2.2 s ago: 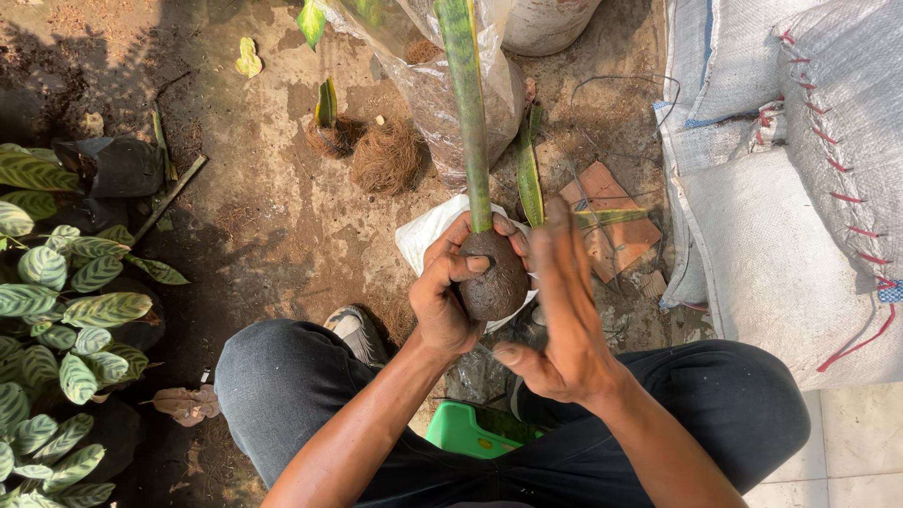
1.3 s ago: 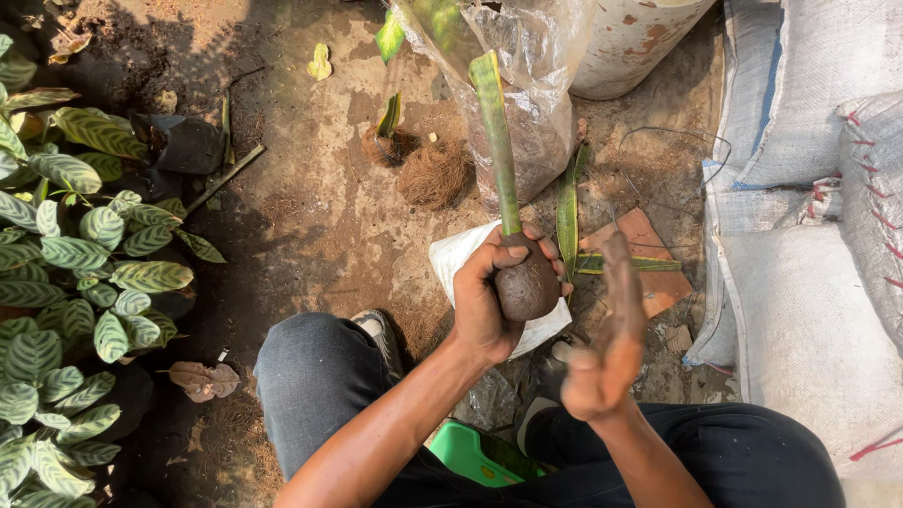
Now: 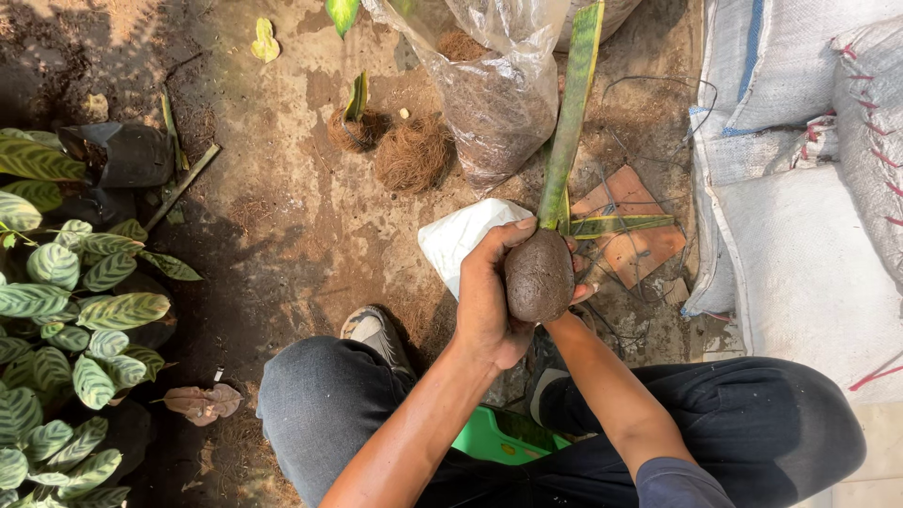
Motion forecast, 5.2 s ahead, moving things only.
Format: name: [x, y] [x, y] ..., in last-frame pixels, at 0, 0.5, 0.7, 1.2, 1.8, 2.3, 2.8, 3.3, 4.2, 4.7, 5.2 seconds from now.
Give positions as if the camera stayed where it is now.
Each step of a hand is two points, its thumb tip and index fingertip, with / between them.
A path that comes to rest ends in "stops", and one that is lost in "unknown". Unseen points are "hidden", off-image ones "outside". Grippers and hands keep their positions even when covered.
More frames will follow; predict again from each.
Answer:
soil ball with snake plant leaf: [540, 271] [540, 270] [530, 261] [515, 256] [539, 274] [547, 273] [548, 272] [552, 276] [530, 266] [534, 269] [544, 279]
left hand: [521, 220]/[553, 230] [527, 220]/[547, 226] [515, 214]/[534, 222] [499, 209]/[525, 216] [536, 244]/[545, 232] [549, 262]/[551, 233] [562, 279]/[560, 236] [553, 290]/[560, 230] [548, 287]/[541, 231] [551, 295]/[546, 236] [559, 302]/[560, 246]
right hand: [492, 257]/[498, 243] [507, 275]/[509, 264] [539, 277]/[535, 269] [578, 271]/[568, 258] [582, 297]/[587, 277] [581, 301]/[578, 282] [595, 300]/[604, 283] [611, 304]/[607, 289] [577, 309]/[601, 282] [580, 306]/[606, 282] [618, 293]/[660, 281]

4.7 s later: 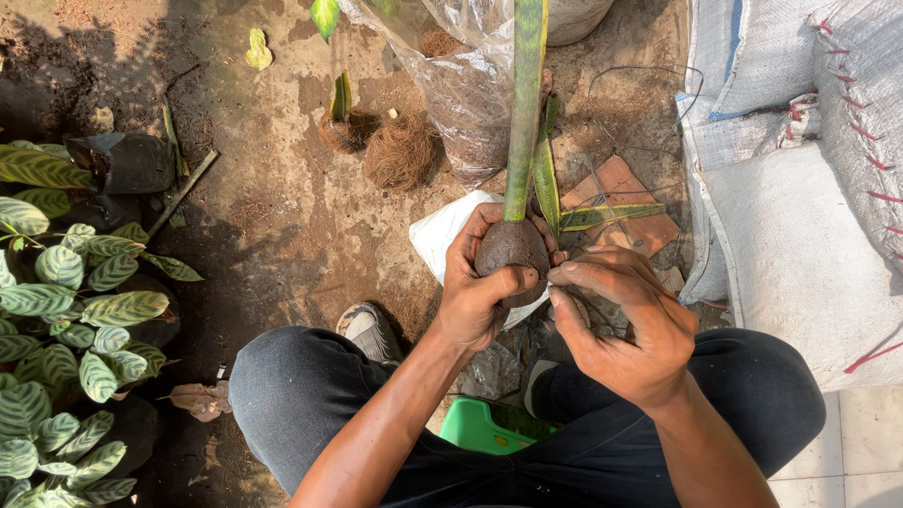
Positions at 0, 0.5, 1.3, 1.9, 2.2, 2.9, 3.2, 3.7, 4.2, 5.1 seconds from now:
soil ball with snake plant leaf: [512, 255] [523, 265] [524, 264] [526, 267] [532, 267] [521, 261] stops
left hand: [530, 280]/[523, 223] [538, 288]/[539, 233] [529, 286]/[537, 226] [540, 290]/[542, 231] [522, 277]/[538, 228] [528, 277]/[533, 222] [512, 287]/[534, 223] [531, 294]/[530, 228] [514, 288]/[526, 228] [504, 280]/[522, 229]
right hand: [556, 289]/[577, 262] [595, 276]/[632, 261] [569, 298]/[584, 272] [611, 268]/[634, 253] [628, 255]/[638, 229] [544, 309]/[553, 282] [542, 312]/[557, 276] [539, 322]/[566, 265] [530, 321]/[556, 274] [527, 324]/[553, 279]

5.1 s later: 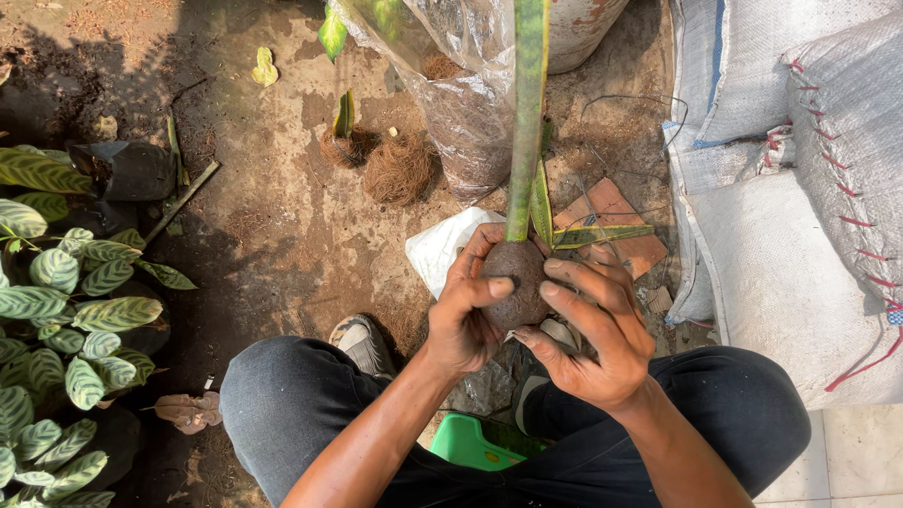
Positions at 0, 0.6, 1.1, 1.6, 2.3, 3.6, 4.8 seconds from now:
left hand: [499, 291]/[517, 243] [509, 272]/[511, 234] [510, 262]/[508, 233] [515, 264]/[513, 230] [501, 237]/[517, 249] [513, 238]/[521, 254] [511, 237]/[525, 252]
right hand: [521, 335]/[546, 291] [516, 326]/[539, 286] [520, 315]/[531, 284] [530, 344]/[570, 268] [508, 369]/[533, 273] [510, 374]/[517, 282] [506, 366]/[521, 278]

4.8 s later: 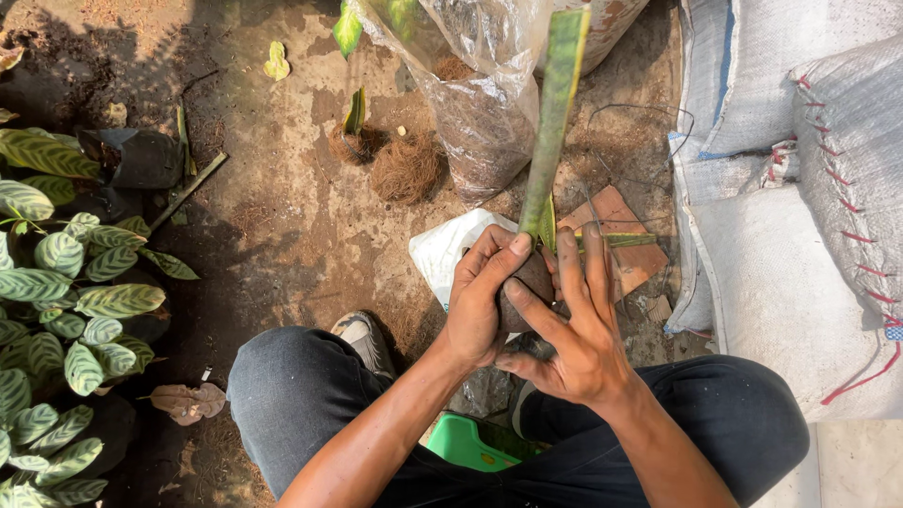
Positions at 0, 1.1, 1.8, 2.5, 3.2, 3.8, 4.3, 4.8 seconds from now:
soil ball with snake plant leaf: [525, 284] [546, 293] [560, 294] [528, 295] [523, 295] [529, 300] [540, 281] [516, 274]
left hand: [517, 239]/[530, 255] [552, 268]/[564, 257] [562, 275]/[573, 251] [551, 264]/[543, 261] [518, 237]/[529, 261] [530, 241]/[539, 263] [539, 240]/[544, 236] [528, 237]/[536, 244]
right hand: [507, 367]/[525, 280] [595, 337]/[607, 238] [693, 253]/[615, 193] [612, 239]/[555, 202] [558, 292]/[540, 206] [585, 284]/[559, 215] [590, 258]/[561, 204] [563, 235]/[529, 192]

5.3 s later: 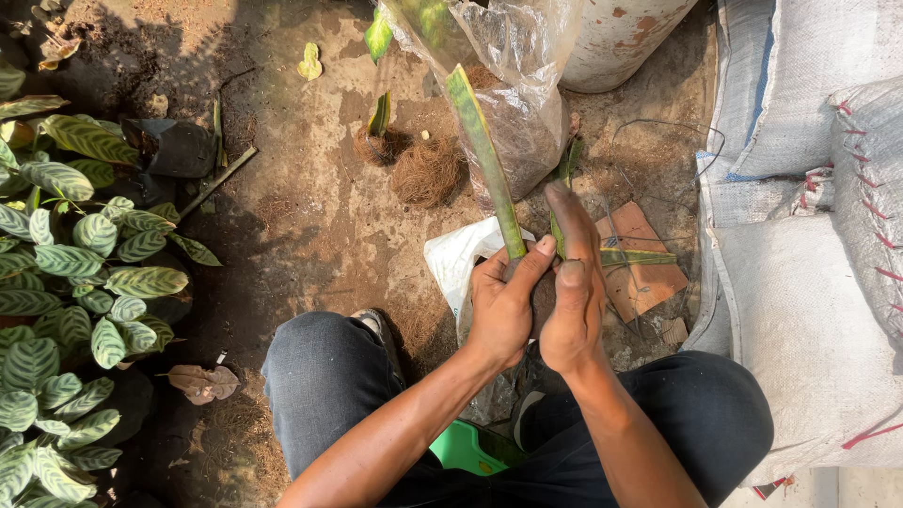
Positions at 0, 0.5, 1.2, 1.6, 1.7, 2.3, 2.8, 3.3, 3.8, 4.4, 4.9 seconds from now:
soil ball with snake plant leaf: [536, 289] [526, 290] [522, 276] [519, 264] [518, 267] [517, 263] [516, 262] [518, 271] [514, 281] [516, 275] [537, 286]
left hand: [543, 246]/[553, 257] [544, 244]/[547, 256] [510, 221]/[530, 236] [506, 207]/[527, 230] [507, 208]/[527, 227] [515, 207]/[530, 223] [507, 207]/[528, 221] [519, 214]/[533, 232] [526, 245]/[531, 240] [519, 246]/[530, 232] [552, 249]/[556, 256]
right hand: [573, 263]/[560, 196] [562, 247]/[556, 182] [523, 312]/[538, 215] [510, 302]/[533, 208] [508, 308]/[529, 212] [497, 304]/[505, 240] [519, 305]/[533, 237] [557, 287]/[549, 255] [550, 293]/[553, 252] [647, 239]/[661, 202] [609, 261]/[586, 175]

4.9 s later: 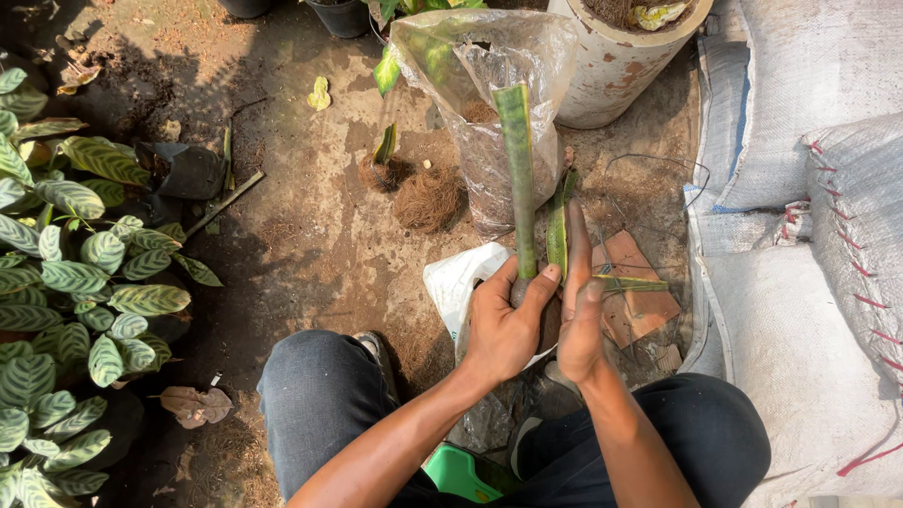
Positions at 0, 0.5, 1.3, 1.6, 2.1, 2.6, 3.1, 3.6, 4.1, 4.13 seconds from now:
soil ball with snake plant leaf: [535, 308] [545, 293] [548, 303] [535, 312] [545, 310] [548, 321] [548, 321] [558, 311] [546, 319] [544, 319]
left hand: [549, 272]/[553, 279] [536, 259]/[554, 246] [553, 281]/[561, 255] [542, 267]/[543, 281] [540, 257]/[560, 257] [541, 271]/[571, 282] [509, 265]/[562, 288] [537, 260]/[573, 238] [542, 261]/[560, 279] [542, 261]/[558, 280]
right hand: [604, 282]/[581, 203] [662, 282]/[612, 217] [628, 293]/[595, 234] [613, 310]/[579, 231] [581, 336]/[564, 250] [573, 347]/[556, 278] [545, 344]/[550, 283] [616, 327]/[575, 259] [583, 367]/[579, 253] [584, 358]/[578, 249]

